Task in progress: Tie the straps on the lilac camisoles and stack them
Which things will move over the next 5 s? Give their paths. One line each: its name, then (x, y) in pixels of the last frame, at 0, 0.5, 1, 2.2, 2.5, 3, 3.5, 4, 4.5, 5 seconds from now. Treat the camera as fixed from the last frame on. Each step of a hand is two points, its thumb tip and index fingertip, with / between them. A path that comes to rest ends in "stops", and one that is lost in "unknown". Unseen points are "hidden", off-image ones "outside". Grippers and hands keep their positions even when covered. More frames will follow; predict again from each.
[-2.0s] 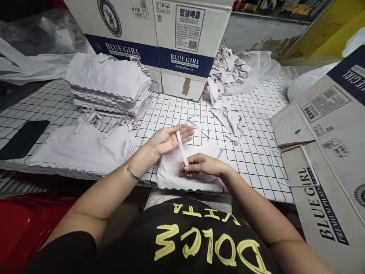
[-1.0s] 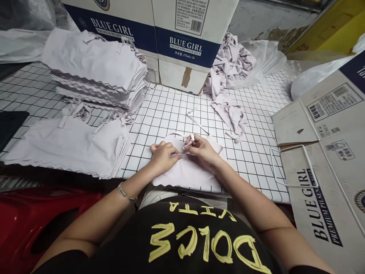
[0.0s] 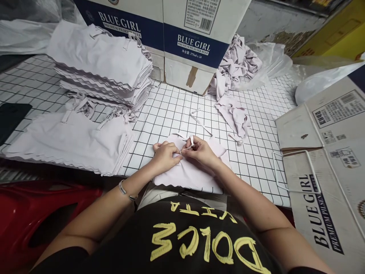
lilac camisole: (188, 169) (187, 169) (187, 163) (189, 163) (189, 164) (200, 167) stops
left hand: (183, 157)/(179, 158) (182, 156)/(179, 159) (172, 161)/(172, 147) (198, 124)/(196, 121) (191, 109)/(188, 109) (227, 131)/(235, 127) (224, 133)/(223, 130) (207, 158)/(203, 157) (209, 157)/(207, 155) (211, 156)/(207, 159)
right hand: (182, 152)/(189, 148) (182, 154)/(188, 151) (187, 134)/(191, 132) (210, 147)/(211, 147) (210, 148)/(211, 147) (232, 134)/(224, 135) (239, 149)/(231, 153) (228, 144)/(227, 143) (219, 151)/(221, 146) (216, 155)/(216, 152)

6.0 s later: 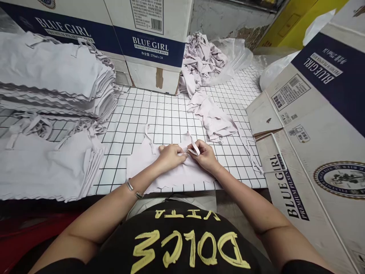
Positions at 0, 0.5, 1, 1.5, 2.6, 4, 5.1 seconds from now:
lilac camisole: (173, 167) (173, 167) (171, 166) (170, 167) (110, 130) (3, 163) (3, 163)
lilac camisole: (217, 119) (217, 119) (217, 119) (217, 119) hidden (219, 114) (192, 133)
left hand: (188, 154)/(185, 159) (188, 154)/(185, 157) (186, 154)/(186, 156) (185, 154)/(184, 157) (17, 115)/(10, 105) (120, 102)/(124, 95) (183, 133)/(180, 132)
right hand: (187, 152)/(195, 152) (188, 153)/(198, 152) (188, 156)/(199, 151) (186, 150)/(197, 146) (170, 107)/(175, 109) (208, 116)/(207, 114) (195, 139)/(197, 132)

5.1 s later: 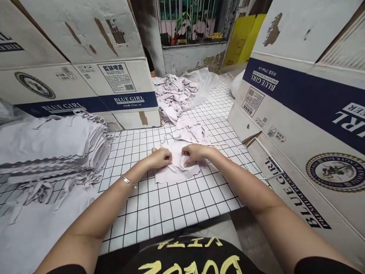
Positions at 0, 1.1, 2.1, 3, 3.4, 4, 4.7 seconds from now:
lilac camisole: (177, 162) (166, 157) (158, 197) (163, 195) (142, 203) (147, 208) (146, 208)
left hand: (173, 162)/(170, 161) (143, 170)/(146, 172) (126, 224)/(129, 223) (140, 135)/(138, 132) (144, 141)/(145, 135) (149, 179)/(148, 178) (142, 196)/(140, 200)
right hand: (185, 165)/(186, 157) (193, 153)/(190, 152) (204, 196)/(194, 194) unknown

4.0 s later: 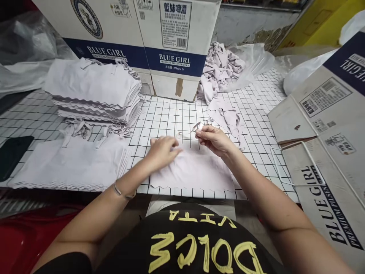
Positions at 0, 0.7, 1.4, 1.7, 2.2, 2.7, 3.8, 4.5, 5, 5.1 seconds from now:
lilac camisole: (191, 169) (185, 170) (184, 170) (184, 170) (178, 167) (193, 170) (218, 171) (211, 174) (207, 170) (205, 171)
left hand: (181, 146)/(179, 145) (170, 159)/(167, 162) (171, 160)/(166, 163) (169, 161)/(167, 163) (165, 162)/(159, 156) (220, 130)/(211, 134) (236, 136)/(258, 133) (233, 135)/(258, 123) (217, 151)/(212, 150) (213, 161)/(208, 158)
right hand: (196, 131)/(200, 133) (169, 157)/(172, 154) (171, 158)/(172, 157) (172, 159)/(173, 159) (178, 151)/(181, 149) (207, 161)/(205, 155) (253, 142)/(238, 138) (229, 146)/(229, 141) (232, 155)/(230, 155) (230, 155)/(229, 154)

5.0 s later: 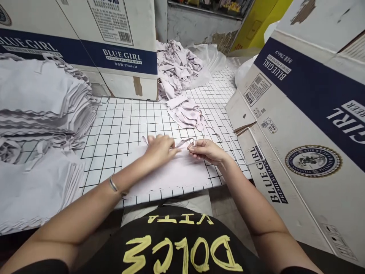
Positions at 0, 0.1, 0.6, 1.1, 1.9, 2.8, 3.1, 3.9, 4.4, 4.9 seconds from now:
lilac camisole: (167, 169) (166, 170) (165, 170) (165, 170) (169, 169) outside outside outside stops
lilac camisole: (186, 113) (186, 113) (186, 113) (186, 113) (186, 113) (186, 113) (186, 113) (189, 109) (144, 115) (141, 145)
left hand: (179, 147)/(175, 147) (178, 158)/(173, 156) (183, 157)/(181, 159) (183, 158)/(182, 162) (161, 158)/(155, 154) unknown
right hand: (190, 150)/(190, 149) (190, 149)/(190, 148) (187, 152)/(191, 154) (187, 154)/(190, 156) (194, 153)/(203, 153) (27, 117)/(24, 114) (43, 195)/(44, 195) (205, 99)/(205, 101) (177, 133)/(171, 130) (145, 161)/(151, 152)

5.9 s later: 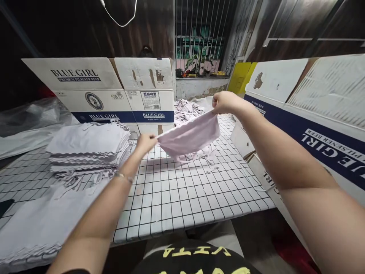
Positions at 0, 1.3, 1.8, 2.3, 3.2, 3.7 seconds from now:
lilac camisole: (189, 137) (181, 181) (180, 191) (180, 189) (174, 197) (175, 197)
left hand: (158, 142)/(159, 141) (211, 174)/(216, 172) (161, 157)/(161, 155) (176, 153)/(176, 154) (162, 192)/(157, 188) (161, 192)/(160, 194)

